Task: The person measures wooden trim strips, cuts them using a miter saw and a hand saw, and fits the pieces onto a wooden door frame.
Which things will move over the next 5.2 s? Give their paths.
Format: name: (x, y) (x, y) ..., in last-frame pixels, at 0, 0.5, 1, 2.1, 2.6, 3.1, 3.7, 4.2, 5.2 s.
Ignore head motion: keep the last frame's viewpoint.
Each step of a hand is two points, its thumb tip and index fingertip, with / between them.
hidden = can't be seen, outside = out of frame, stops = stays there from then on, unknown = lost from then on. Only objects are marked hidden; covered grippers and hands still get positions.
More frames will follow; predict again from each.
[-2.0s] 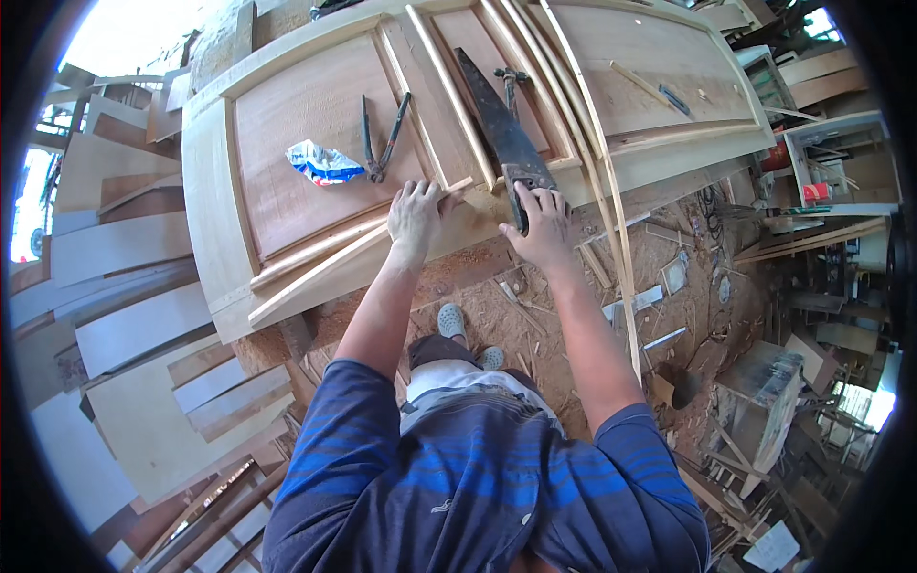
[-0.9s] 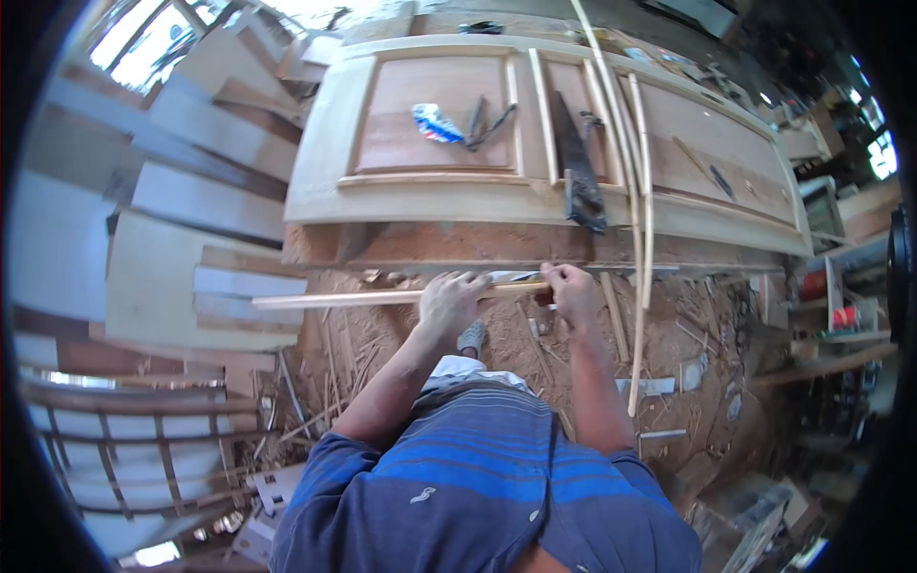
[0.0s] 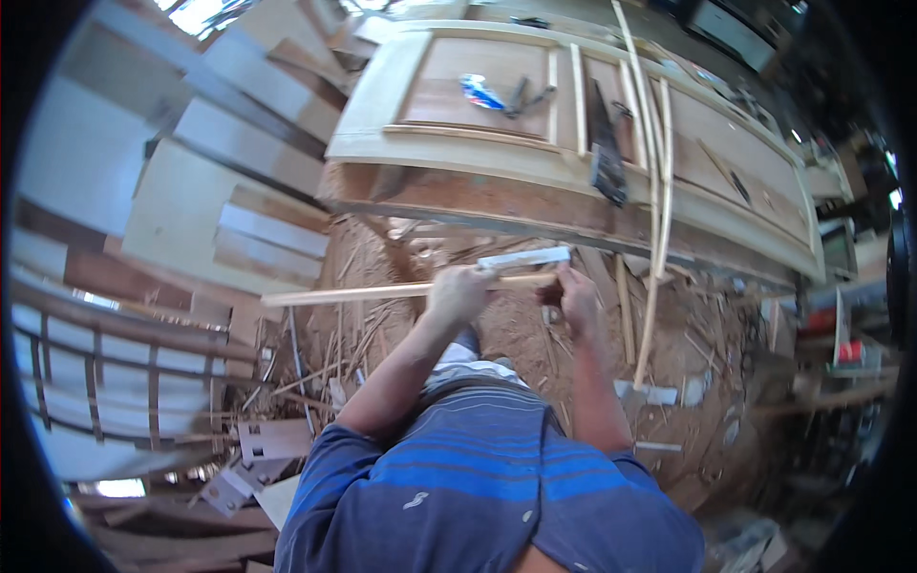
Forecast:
light wooden trim strip: (413, 289) (375, 270) (270, 233) (248, 209) (246, 168) (239, 134) (273, 60) (317, 8) outside
left hand: (505, 296)/(493, 278) (451, 271)/(445, 247) (326, 223)/(324, 198) (302, 177)/(296, 179) (278, 153)/(279, 148) (265, 125)/(265, 132) (302, 55)/(300, 55) (339, 10)/(341, 7) outside
right hand: (561, 263)/(546, 274) (497, 238)/(495, 247) (350, 187)/(350, 185) (320, 147)/(317, 128) (293, 129)/(296, 121) (281, 96)/(284, 91) (325, 39)/(326, 35) outside outside

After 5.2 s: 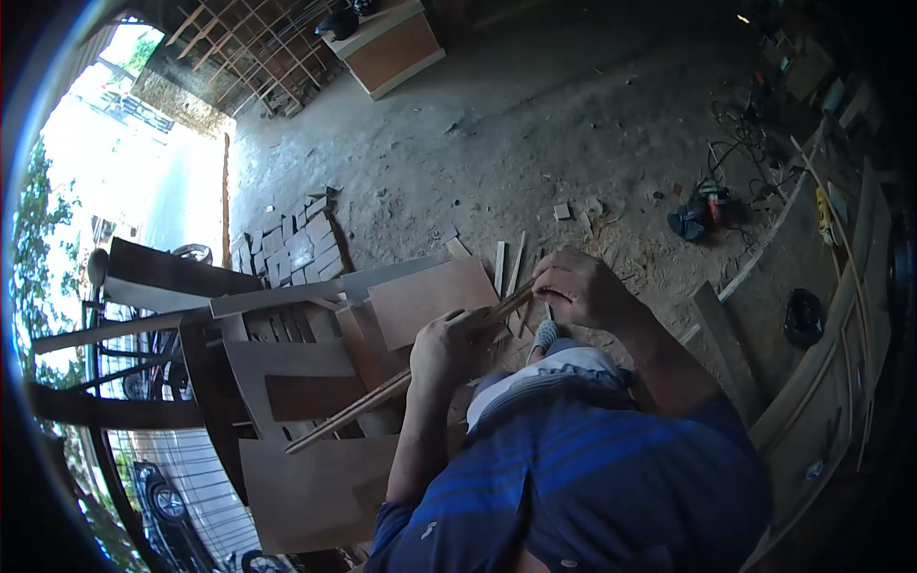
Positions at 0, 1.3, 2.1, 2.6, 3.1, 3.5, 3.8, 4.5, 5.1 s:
light wooden trim strip: (411, 375) (518, 6) outside outside outside outside outside outside (741, 7)
left hand: (498, 329)/(490, 310) (564, 21)/(568, 21) outside outside outside outside outside outside (744, 17)/(742, 19)
right hand: (540, 290)/(539, 283) (581, 26)/(582, 28) outside (680, 2)/(685, 6) outside outside outside (754, 5)/(756, 8) (730, 15)/(729, 17)

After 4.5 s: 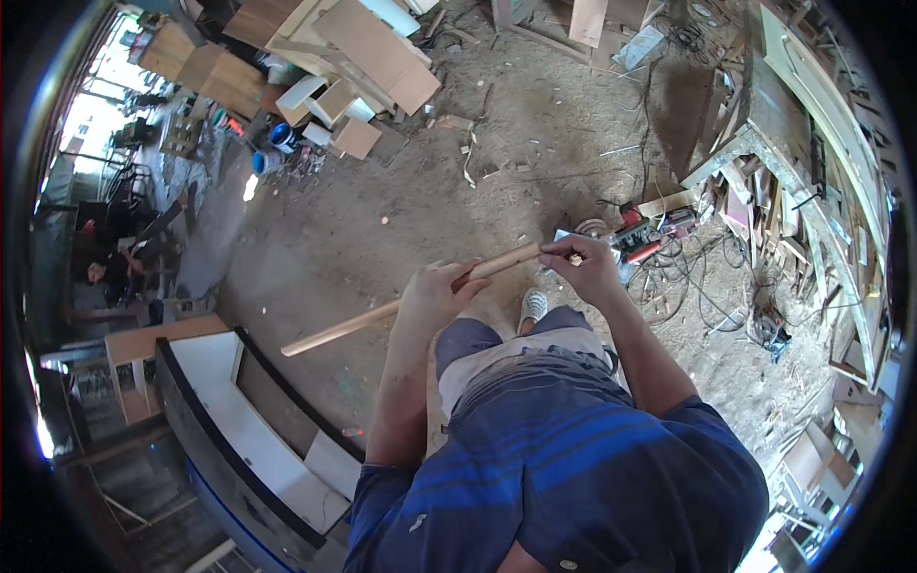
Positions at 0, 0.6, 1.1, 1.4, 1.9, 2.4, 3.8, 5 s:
light wooden trim strip: (408, 302) (375, 246) (420, 184) (511, 203) (539, 233) stops
red and black miter saw: (613, 244) (613, 244) (613, 244) (613, 244) (613, 244) (613, 244) (605, 257) (598, 263)
left hand: (487, 284)/(478, 263) (441, 250)/(433, 250) (462, 213)/(456, 211) (536, 225)/(548, 217) (547, 241)/(542, 238) (559, 240)/(550, 238) stops
right hand: (544, 262)/(546, 250) (490, 313)/(497, 316) (489, 273)/(488, 276) (579, 259)/(576, 264) (579, 247)/(575, 248) (657, 264)/(659, 267) (638, 271)/(625, 269) (618, 289)/(606, 281)

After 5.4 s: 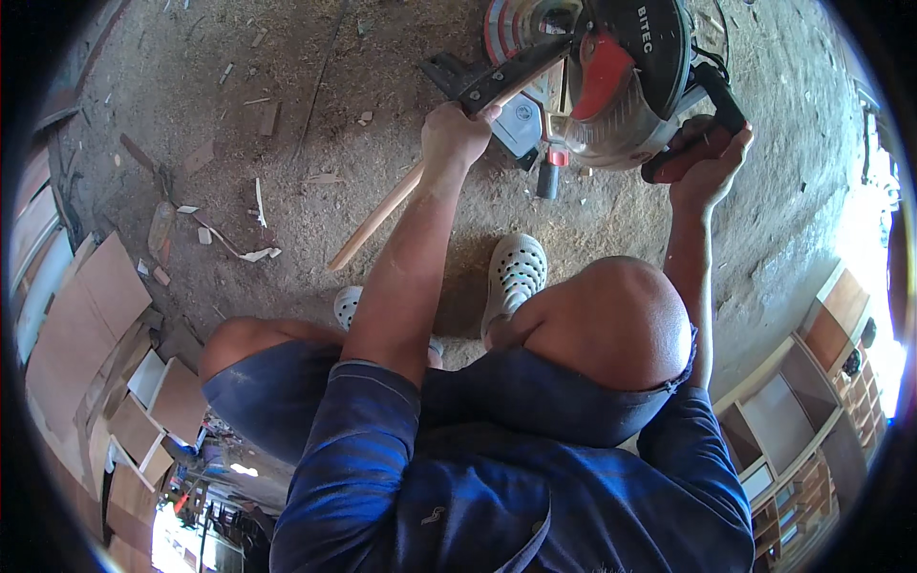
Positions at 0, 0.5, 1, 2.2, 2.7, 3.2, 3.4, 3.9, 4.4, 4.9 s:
red and black miter saw: (622, 79) (608, 80) (639, 65) (629, 74) (613, 76) (636, 66) (637, 66) (633, 68) (624, 78) (606, 80)
right hand: (752, 134)/(704, 119) (726, 147)/(678, 134) (780, 96)/(733, 93) (754, 127)/(713, 105) (730, 146)/(686, 126) (778, 97)/(735, 90) (776, 97)/(733, 93) (768, 106)/(725, 100) (750, 127)/(704, 110) (725, 145)/(680, 129)

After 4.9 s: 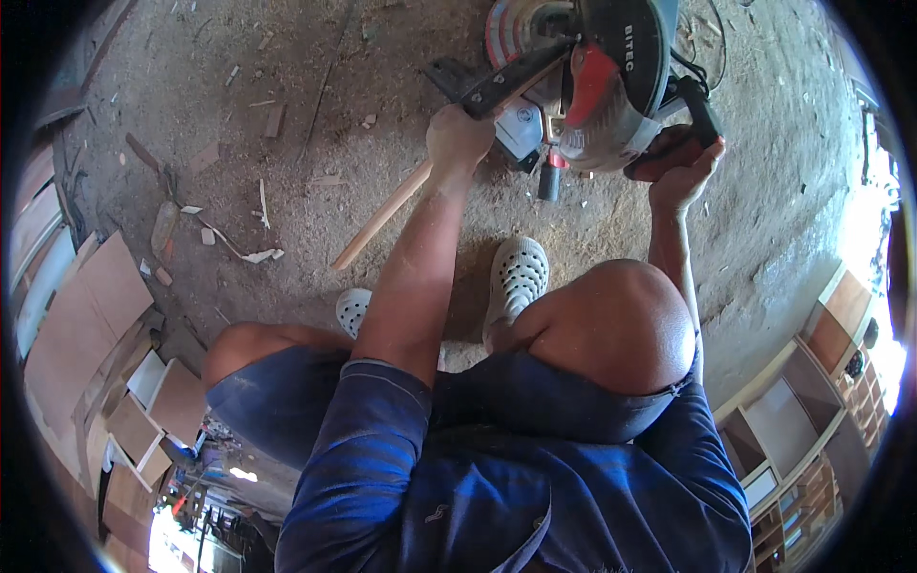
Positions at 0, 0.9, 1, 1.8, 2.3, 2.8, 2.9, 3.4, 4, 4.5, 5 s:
light wooden trim strip: (447, 146) (309, 94) (306, 94) (223, 107) (222, 82) (80, 176) hidden hidden hidden hidden hidden
red and black miter saw: (608, 83) (615, 3) (627, 6) outside outside stops
left hand: (497, 112)/(470, 119) (313, 125)/(277, 108) (290, 127)/(257, 107) (211, 159)/(216, 123) (188, 137)/(214, 113) (178, 177)/(188, 128) (89, 272)/(105, 182) unknown
right hand: (725, 145)/(680, 130) outside/(740, 2) outside/(743, 3) outside unknown

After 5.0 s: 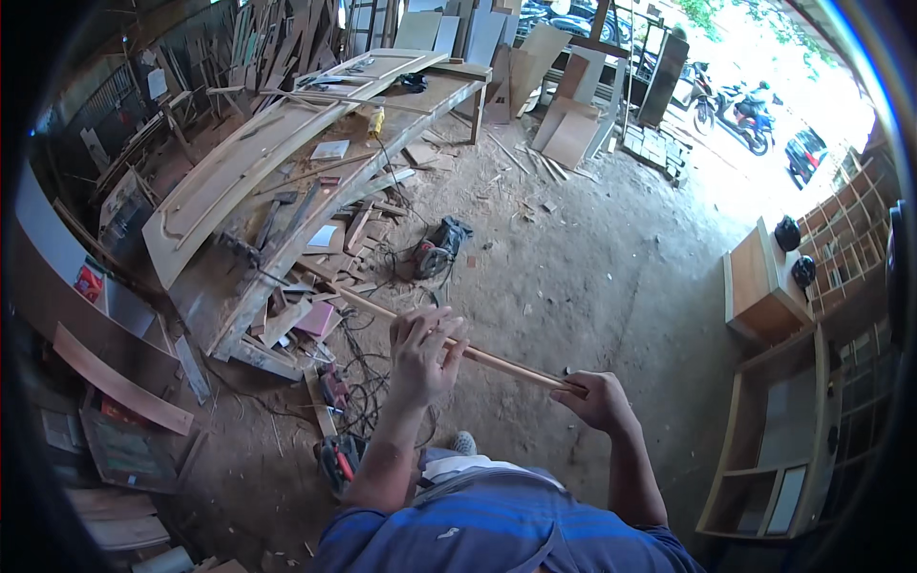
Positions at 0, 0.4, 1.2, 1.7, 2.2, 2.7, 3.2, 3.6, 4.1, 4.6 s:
light wooden trim strip: (451, 345) (491, 242) (451, 92) (429, 69) (399, 80) (362, 84) (350, 89) stops
left hand: (467, 346)/(462, 322) (506, 251)/(498, 245) (457, 88)/(457, 91) (435, 68)/(431, 70) (402, 78)/(390, 79) (363, 82)/(355, 83) (350, 87)/(342, 87) stops
right hand: (555, 397)/(565, 387) (567, 231)/(572, 221) (499, 131)/(493, 132) (478, 94)/(472, 98) (444, 82)/(438, 84) (406, 71)/(404, 67) stops

